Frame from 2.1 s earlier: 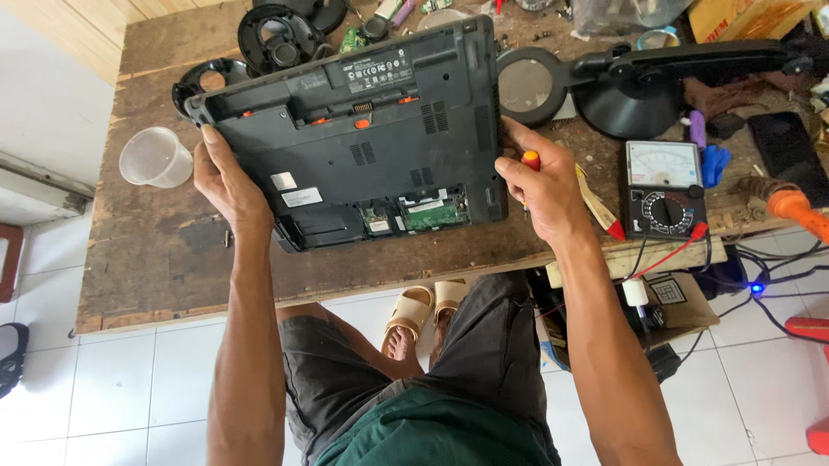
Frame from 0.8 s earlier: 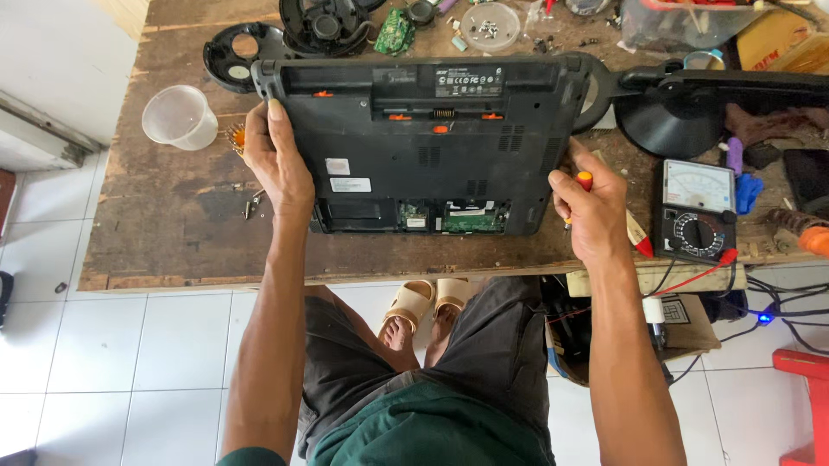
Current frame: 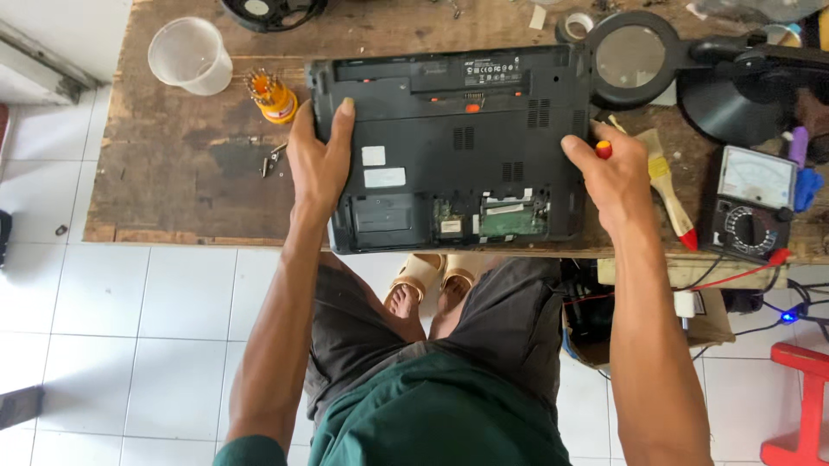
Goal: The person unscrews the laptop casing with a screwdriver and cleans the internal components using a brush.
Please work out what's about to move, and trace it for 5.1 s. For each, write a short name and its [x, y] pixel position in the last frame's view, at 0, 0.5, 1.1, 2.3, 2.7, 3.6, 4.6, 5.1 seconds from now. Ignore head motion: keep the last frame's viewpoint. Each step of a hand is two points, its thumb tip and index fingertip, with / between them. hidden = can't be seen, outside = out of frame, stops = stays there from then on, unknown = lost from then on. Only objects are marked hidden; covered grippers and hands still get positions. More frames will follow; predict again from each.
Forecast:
red and yellow screwdriver: [604, 150] [590, 149] [592, 162] [593, 165] [604, 170] stops
left hand: [350, 100]/[330, 105] [364, 111]/[338, 127] [355, 185]/[334, 160] [258, 172]/[257, 170] [247, 174]/[244, 165] [279, 156]/[272, 144] [240, 102]/[237, 85] [243, 97]/[253, 59]
right hand: [556, 138]/[575, 121] [550, 144]/[554, 133] [565, 147]/[579, 136] [576, 148]/[579, 142] [585, 151]/[588, 145] [588, 157]/[587, 176] [583, 155]/[584, 149] [583, 154]/[583, 148]

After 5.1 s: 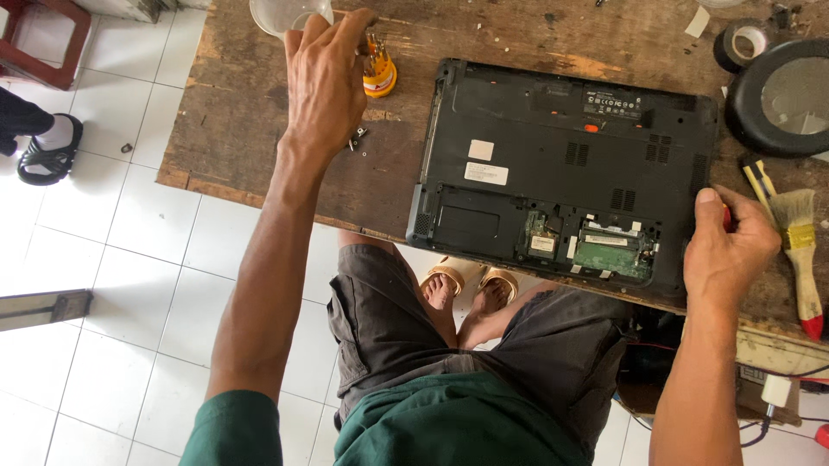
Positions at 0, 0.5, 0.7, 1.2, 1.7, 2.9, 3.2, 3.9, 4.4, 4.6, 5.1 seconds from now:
small metal screwdriver bit: [351, 144] [351, 144] [351, 144] [353, 143] hidden [354, 50] [354, 49] [347, 57] hidden hidden hidden
left hand: [351, 65]/[374, 25] [358, 63]/[375, 29] [337, 59]/[353, 24] [349, 144]/[349, 123] [361, 145]/[353, 140] [371, 54]/[363, 49] [371, 50]/[367, 45] [360, 46]/[353, 48] [363, 74]/[366, 74] stops
right hand: [709, 195]/[708, 187] [710, 195]/[706, 188] [708, 196]/[703, 192] [708, 191]/[705, 211] [710, 196]/[700, 211] [709, 196]/[697, 202] [709, 194]/[707, 188] stops

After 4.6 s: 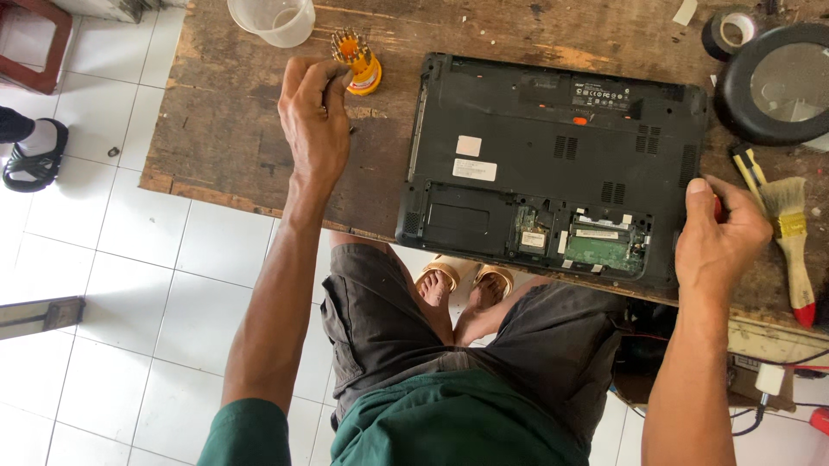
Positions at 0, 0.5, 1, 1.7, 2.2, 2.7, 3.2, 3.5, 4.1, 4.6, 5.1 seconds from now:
black laptop: [552, 171] [552, 171] [552, 171] [550, 170] [548, 166] [549, 167] [542, 164] [548, 156] [550, 136] [555, 129] [551, 136]
left hand: [343, 73]/[346, 71] [344, 72]/[346, 65] [345, 83]/[350, 65] [421, 162]/[419, 141] [419, 162]/[421, 144] [417, 164]/[409, 133] [463, 164]/[411, 115] [461, 167]/[416, 104] [397, 96]/[402, 83] [389, 103]/[393, 102] [378, 107]/[387, 108]
right hand: [700, 186]/[697, 179] [701, 187]/[698, 182] [699, 186]/[701, 179] [702, 187]/[699, 178] [702, 184]/[701, 175] [703, 183]/[702, 177] [683, 169]/[688, 176] [699, 174]/[700, 165] [760, 165]/[741, 174] [774, 181]/[715, 190] [763, 179]/[704, 188]

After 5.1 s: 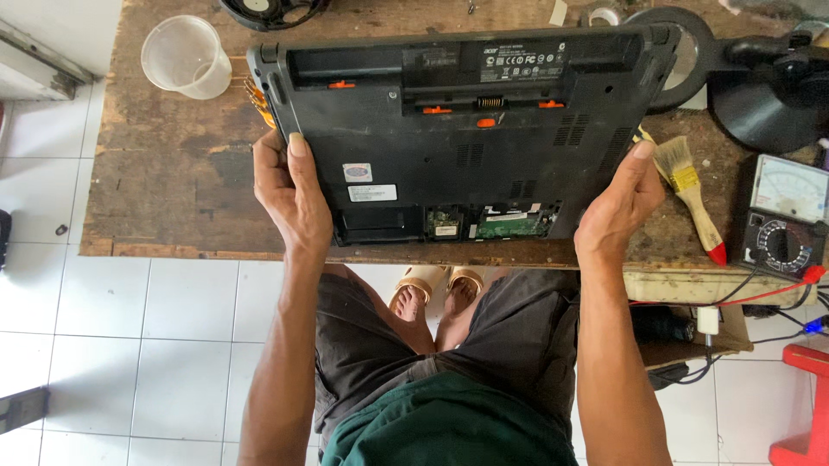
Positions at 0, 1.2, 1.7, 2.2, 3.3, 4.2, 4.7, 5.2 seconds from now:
black laptop: [462, 140] [462, 140] [462, 140] [462, 140] [452, 156] stops
red and yellow screwdriver: hidden hidden hidden hidden [599, 155] [622, 164] stops
paintbrush with red-tipped handle: [689, 194] [689, 194] [689, 194] [689, 194] [689, 194] [690, 188] [525, 137] [615, 87]
left hand: [286, 140]/[298, 140] [293, 142]/[295, 139] [295, 141]/[296, 139] [295, 143]/[296, 140] [368, 146]/[319, 131] [331, 166]/[325, 143] stops
right hand: [641, 146]/[601, 162] [641, 153]/[604, 161] [646, 150]/[600, 168] [645, 151]/[601, 167] [562, 139]/[587, 140] [686, 217]/[700, 193] [522, 157]/[518, 125] [603, 73]/[607, 67]

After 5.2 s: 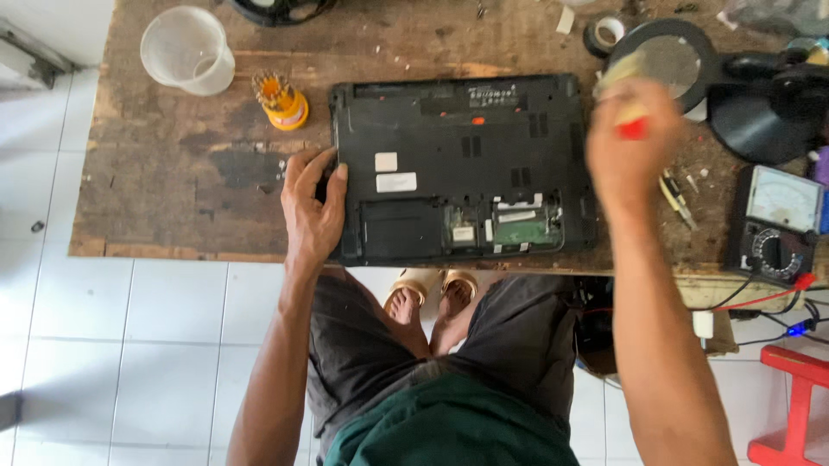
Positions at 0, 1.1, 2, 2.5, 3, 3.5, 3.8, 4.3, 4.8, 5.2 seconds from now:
paintbrush with red-tipped handle: [627, 101] [429, 96] [431, 75] [545, 69] [480, 202] [431, 240] [420, 251] [454, 277] [506, 292] [616, 257]
left hand: [339, 164]/[334, 148] [311, 168]/[326, 137] [353, 180]/[324, 134] [351, 175]/[322, 128] [352, 178]/[321, 135] [348, 176]/[320, 132] stops
right hand: [614, 86]/[618, 81] [427, 89]/[430, 89] [427, 65]/[428, 64] [548, 49]/[557, 63] [477, 197]/[480, 189] [413, 248]/[417, 233] [409, 256]/[408, 249] [442, 289]/[441, 284] [499, 299]/[491, 289] [609, 252]/[618, 251]

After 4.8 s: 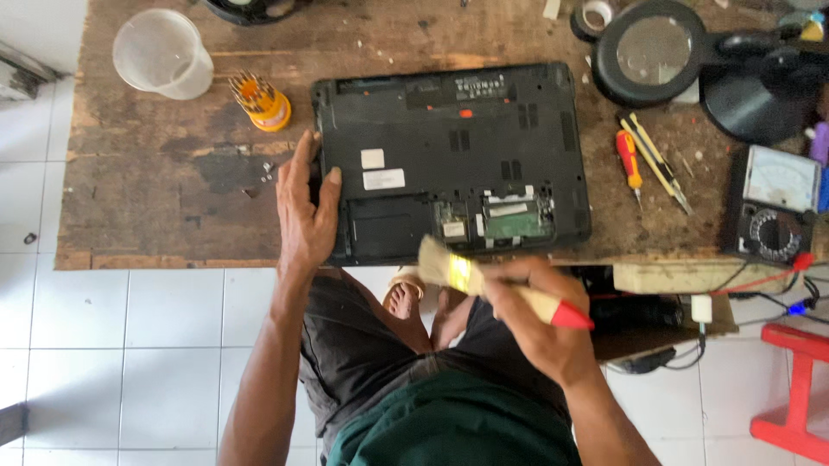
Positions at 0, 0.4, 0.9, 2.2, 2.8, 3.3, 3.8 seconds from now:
paintbrush with red-tipped handle: [499, 285] [608, 244] [602, 241] [625, 221] [598, 154] [612, 169] [597, 168]
left hand: [333, 174]/[306, 133] [332, 172]/[304, 131] [331, 173]/[304, 132] [338, 172]/[306, 132] [346, 123]/[310, 114] [299, 87]/[310, 102] [356, 110]/[326, 128]
right hand: [493, 291]/[485, 282] [603, 238]/[613, 237] [592, 239]/[594, 245] [601, 203]/[600, 191] [579, 157]/[580, 178] [586, 171]/[600, 163] [572, 175]/[588, 169]

